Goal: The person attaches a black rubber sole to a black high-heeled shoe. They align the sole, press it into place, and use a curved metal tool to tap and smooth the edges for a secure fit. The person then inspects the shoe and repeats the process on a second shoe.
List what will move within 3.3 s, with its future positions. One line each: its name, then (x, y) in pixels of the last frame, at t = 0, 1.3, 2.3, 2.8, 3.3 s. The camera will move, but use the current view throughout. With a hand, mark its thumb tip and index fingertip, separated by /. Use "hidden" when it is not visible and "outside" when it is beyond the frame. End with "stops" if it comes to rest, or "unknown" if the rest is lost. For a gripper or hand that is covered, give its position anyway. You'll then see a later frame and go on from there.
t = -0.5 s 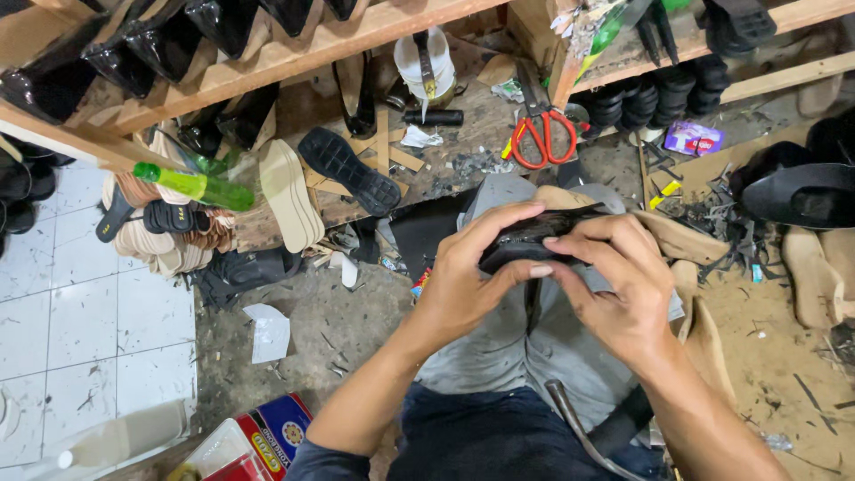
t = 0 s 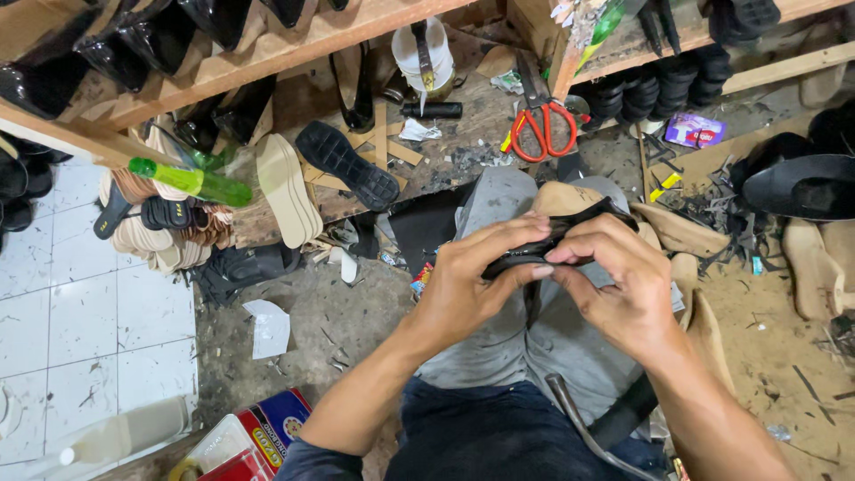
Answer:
left hand: (542, 274)/(541, 233) (511, 261)/(505, 229) (556, 247)/(539, 233) (550, 252)/(536, 235) (522, 254)/(513, 240)
right hand: (551, 271)/(560, 255) (581, 263)/(586, 209) (593, 244)/(598, 202) (573, 246)/(580, 207) (545, 255)/(544, 206)

